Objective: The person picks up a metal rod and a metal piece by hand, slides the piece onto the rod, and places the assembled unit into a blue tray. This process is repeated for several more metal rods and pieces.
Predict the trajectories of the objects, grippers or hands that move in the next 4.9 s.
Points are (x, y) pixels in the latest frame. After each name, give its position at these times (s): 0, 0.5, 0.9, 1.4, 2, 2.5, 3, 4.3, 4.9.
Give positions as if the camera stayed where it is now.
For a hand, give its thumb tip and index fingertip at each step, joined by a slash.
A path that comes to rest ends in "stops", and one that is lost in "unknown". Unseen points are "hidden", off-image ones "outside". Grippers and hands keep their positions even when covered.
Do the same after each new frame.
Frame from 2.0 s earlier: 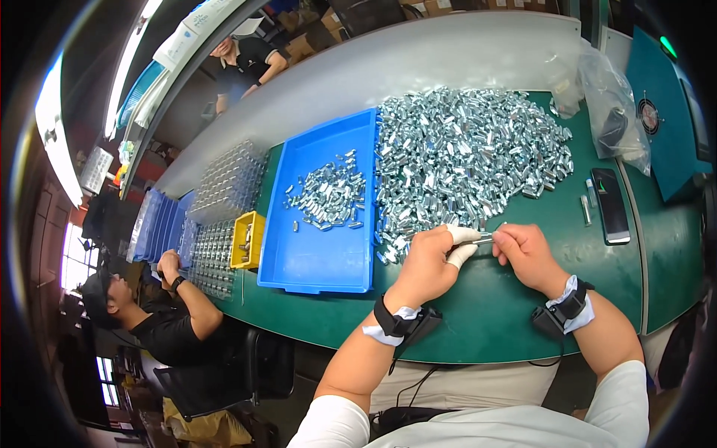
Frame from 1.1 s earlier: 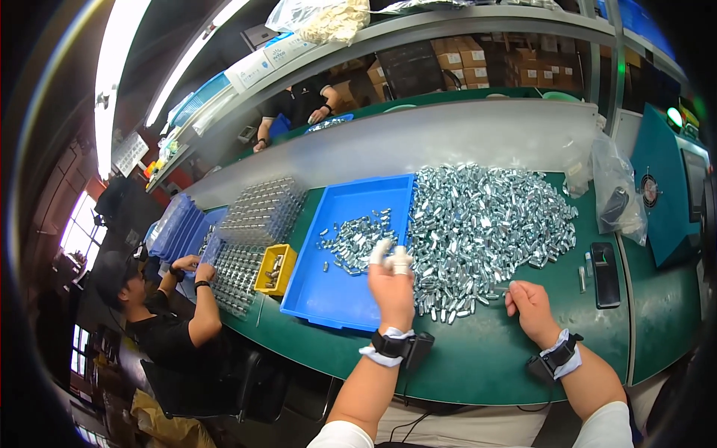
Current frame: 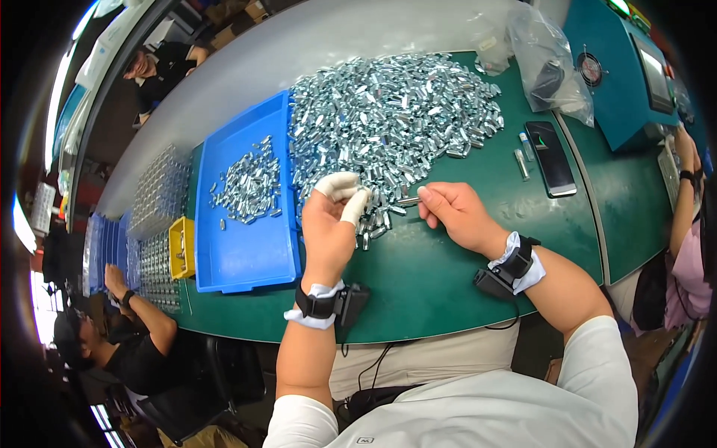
small silver metal piece: (358, 189) (392, 203) (309, 224) (217, 249) stops
left hand: (363, 195)/(360, 185) (388, 208)/(389, 198) (310, 190)/(307, 182) (356, 193)/(348, 176) (356, 202)/(355, 184) (385, 205)/(385, 194) (384, 204)/(383, 199) (395, 207)/(389, 199) (364, 210)/(362, 199)

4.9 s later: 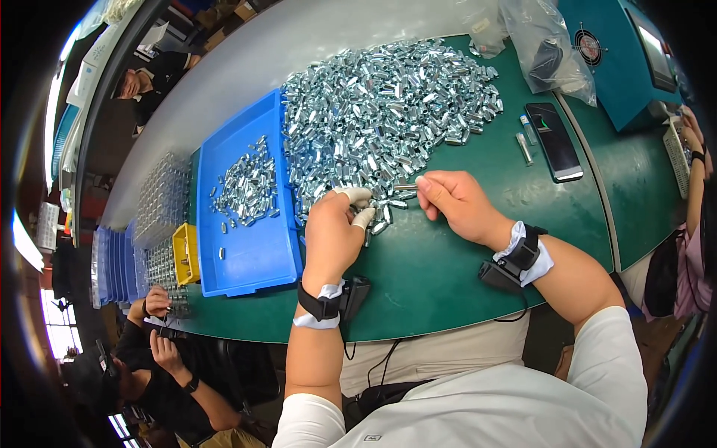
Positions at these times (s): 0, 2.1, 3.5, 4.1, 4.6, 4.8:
thin metal rod: hidden (408, 192) (429, 188) (413, 190) stops
left hand: (365, 206)/(363, 194) (357, 194)/(351, 176) (361, 186)/(352, 176) (342, 199)/(336, 181) (343, 198)/(341, 182) (366, 199)/(366, 182)

